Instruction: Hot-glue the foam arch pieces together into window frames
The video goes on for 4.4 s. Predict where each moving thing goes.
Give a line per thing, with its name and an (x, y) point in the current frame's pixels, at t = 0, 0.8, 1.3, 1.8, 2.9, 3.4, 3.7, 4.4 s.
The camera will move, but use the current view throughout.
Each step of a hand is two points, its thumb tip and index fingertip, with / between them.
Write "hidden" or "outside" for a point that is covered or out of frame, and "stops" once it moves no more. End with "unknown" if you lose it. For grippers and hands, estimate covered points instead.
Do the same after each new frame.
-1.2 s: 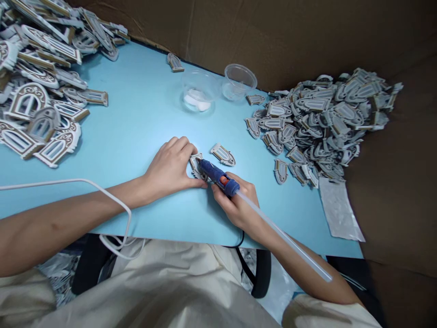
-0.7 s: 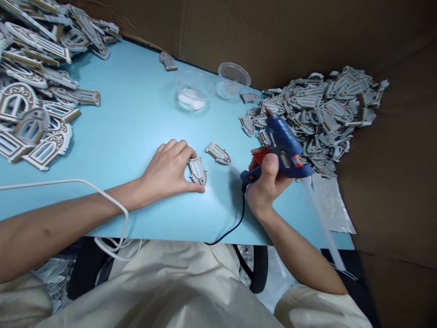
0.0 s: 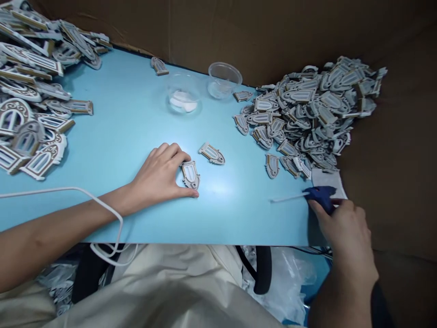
white and gold foam arch piece: (212, 154) (216, 172) (214, 177) (213, 177) hidden hidden hidden hidden
left hand: (196, 194)/(189, 165) (191, 188)/(190, 165) (192, 189)/(192, 167) (196, 194)/(192, 169) (179, 143)/(181, 140) (210, 156)/(212, 150) (256, 136)/(274, 109) (93, 115)/(98, 117)
right hand: (312, 199)/(327, 201) (208, 179)/(213, 165) (205, 183)/(211, 167) (201, 184)/(210, 167) (187, 183)/(186, 163) (297, 129)/(290, 117) (347, 66)/(356, 36) (127, 83)/(132, 75)

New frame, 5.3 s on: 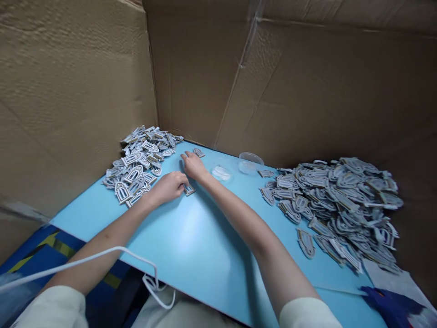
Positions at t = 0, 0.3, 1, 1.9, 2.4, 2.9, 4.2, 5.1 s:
white and gold foam arch piece: (189, 190) (190, 187) (229, 230) (230, 230) (230, 230) (230, 229) (224, 232) (225, 232)
left hand: (181, 186)/(188, 190) (192, 194)/(191, 189) (225, 249)/(228, 229) (218, 199)/(219, 202) (226, 205)/(227, 201) (243, 252)/(243, 219) (226, 247)/(227, 220) (230, 247)/(223, 223)
right hand: (187, 163)/(181, 157) (167, 159)/(170, 155) (246, 221)/(249, 236) (223, 167)/(218, 168) (242, 200)/(237, 195) (254, 227)/(253, 230) (239, 233)/(235, 217) (246, 223)/(235, 218)

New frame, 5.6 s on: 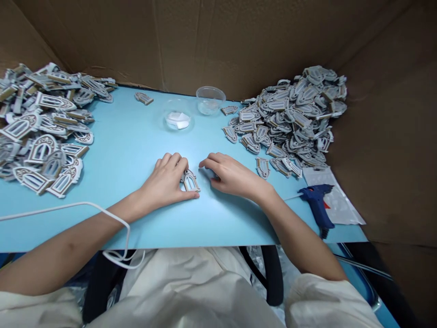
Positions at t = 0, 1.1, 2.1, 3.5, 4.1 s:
blue hot glue gun: (317, 201) (317, 201) (317, 201) (230, 172) (218, 177)
white and gold foam arch piece: hidden (230, 174) (219, 181) (203, 174) (196, 171)
left hand: (196, 193)/(186, 174) (198, 197)/(191, 176) (204, 197)/(199, 175) (208, 189)/(198, 159) (201, 184)/(191, 163)
right hand: (213, 175)/(199, 169) (192, 179)/(191, 180) (235, 186)/(231, 175) (222, 177)/(234, 185) (213, 182)/(227, 188)

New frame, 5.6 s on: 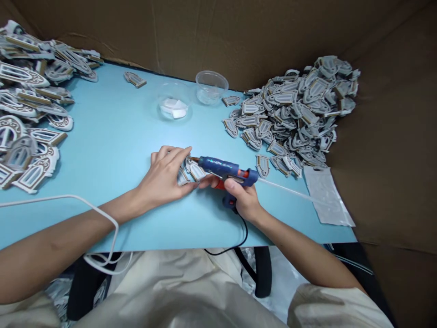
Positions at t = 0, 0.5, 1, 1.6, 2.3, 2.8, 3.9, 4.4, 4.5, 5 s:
blue hot glue gun: (227, 172) (237, 162) (232, 160) (216, 175) (213, 176) (213, 177) (219, 168) (205, 182) stops
left hand: (196, 182)/(192, 151) (191, 178)/(191, 157) (198, 182)/(193, 155) (200, 187)/(190, 159) (197, 182)/(189, 161) (198, 182)/(190, 163) (184, 191)/(173, 162) (187, 186)/(179, 163) stops
right hand: (224, 179)/(214, 187) (227, 162)/(218, 175) (221, 160)/(212, 166) (208, 180)/(222, 189) (208, 181)/(223, 191) (207, 181)/(221, 191) (212, 177)/(206, 182) (200, 188)/(217, 197) stops

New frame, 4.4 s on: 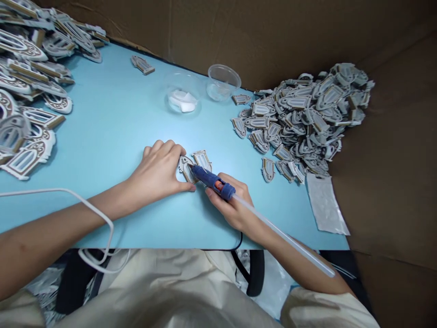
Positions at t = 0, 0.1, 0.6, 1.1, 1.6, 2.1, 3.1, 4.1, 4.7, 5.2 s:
blue hot glue gun: (214, 182) (213, 182) (213, 182) (213, 182) (225, 167) (236, 161) (218, 184) stops
white and gold foam arch piece: (187, 169) (187, 169) (188, 169) (188, 169) (192, 171) (196, 168) (193, 174) stops
white and gold foam arch piece: (203, 162) (203, 162) (203, 162) (203, 162) (203, 163) (204, 140) stops
left hand: (191, 184)/(184, 159) (191, 184)/(184, 159) (192, 185)/(185, 159) (193, 185)/(185, 159) (186, 183)/(186, 158) (187, 178)/(190, 160) (196, 186)/(188, 166) stops
right hand: (207, 188)/(224, 198) (205, 187)/(223, 197) (205, 187)/(220, 197) (202, 187)/(217, 197) (218, 170)/(209, 179) (227, 161)/(216, 173) (211, 187)/(228, 199) stops

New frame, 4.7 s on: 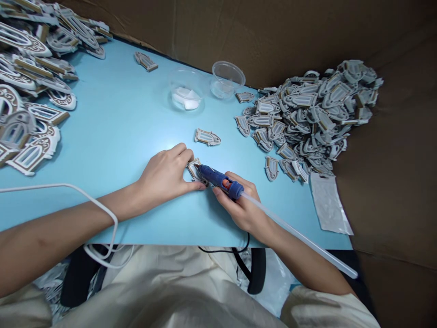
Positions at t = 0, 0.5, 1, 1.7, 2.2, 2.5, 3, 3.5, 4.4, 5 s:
blue hot glue gun: (221, 180) (222, 181) (263, 151) (330, 206) (328, 213) stops
white and gold foam arch piece: (197, 171) (197, 171) (199, 173) (202, 175) (206, 174) (216, 177) (218, 179) (219, 180) (219, 183) (207, 177)
left hand: (200, 183)/(192, 165) (200, 184)/(191, 167) (201, 187)/(191, 168) (207, 183)/(200, 165) (202, 182)/(202, 163) (212, 186)/(213, 164) (215, 188)/(216, 165) (218, 191)/(216, 168) (218, 192)/(216, 168) (195, 149)/(189, 159)
right hand: (214, 187)/(230, 197) (213, 185)/(229, 197) (252, 155)/(242, 164) (327, 213)/(340, 207) (207, 168)/(202, 170) (222, 168)/(212, 172) (225, 170)/(214, 175) (225, 172)/(218, 180) (225, 175)/(218, 180) (214, 172)/(205, 172)

